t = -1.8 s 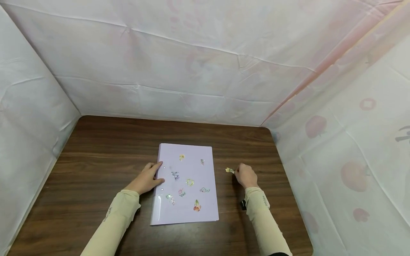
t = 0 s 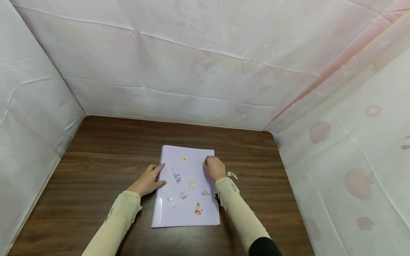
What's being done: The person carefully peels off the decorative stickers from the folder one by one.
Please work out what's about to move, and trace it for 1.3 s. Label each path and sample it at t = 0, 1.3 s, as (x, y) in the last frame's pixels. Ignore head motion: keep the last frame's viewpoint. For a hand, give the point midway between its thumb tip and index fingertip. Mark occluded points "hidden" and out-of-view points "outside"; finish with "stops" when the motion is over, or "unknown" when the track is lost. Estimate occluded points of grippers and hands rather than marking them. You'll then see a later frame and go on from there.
small pale flower sticker: (204, 164) (224, 162)
right hand: (204, 164) (226, 161)

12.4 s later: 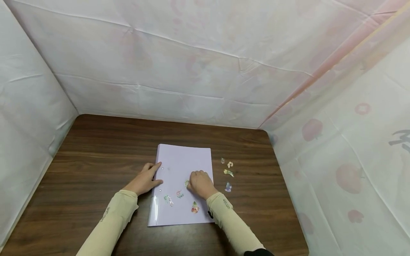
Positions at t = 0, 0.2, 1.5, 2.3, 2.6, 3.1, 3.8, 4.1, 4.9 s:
yellow-green wreath sticker: (188, 184) (192, 181) (218, 178) stops
slender green sprig sticker: (203, 191) (203, 191) (203, 191) (201, 189) (200, 189) (210, 183) (238, 180) stops
right hand: (191, 183) (196, 181) (216, 181) (199, 189) (199, 189) (211, 181) (240, 179) (227, 178) (177, 190)

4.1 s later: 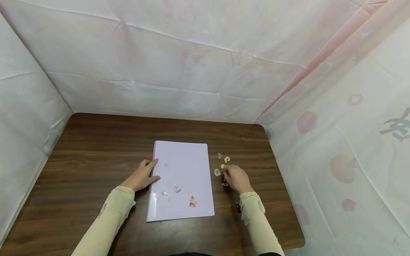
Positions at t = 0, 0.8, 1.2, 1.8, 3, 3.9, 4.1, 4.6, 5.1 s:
pink flower sticker: (177, 189) (177, 189) (176, 190) (192, 183) hidden (216, 189) stops
shiny green and white floral sticker: (166, 196) (166, 196) (166, 196) (166, 196) (166, 196) (164, 193) (164, 193) (198, 185) (228, 191)
right hand: (224, 174) (175, 187) (175, 188) (192, 182) (184, 185) (161, 192) (163, 190) (197, 184) (227, 187)

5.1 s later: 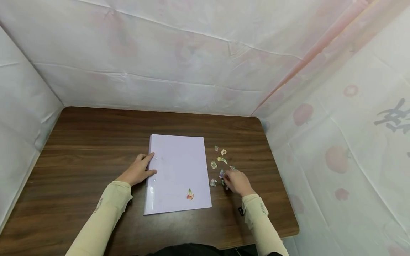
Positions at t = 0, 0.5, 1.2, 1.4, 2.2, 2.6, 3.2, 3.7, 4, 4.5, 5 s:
red-orange flower sticker: (190, 195) (190, 195) (190, 195) (190, 195) (193, 191) (221, 187) (223, 192) hidden hidden hidden hidden
right hand: (224, 180) (232, 182) (195, 186) (189, 190) (196, 187) (223, 186) (219, 182) (201, 173) (196, 175) stops

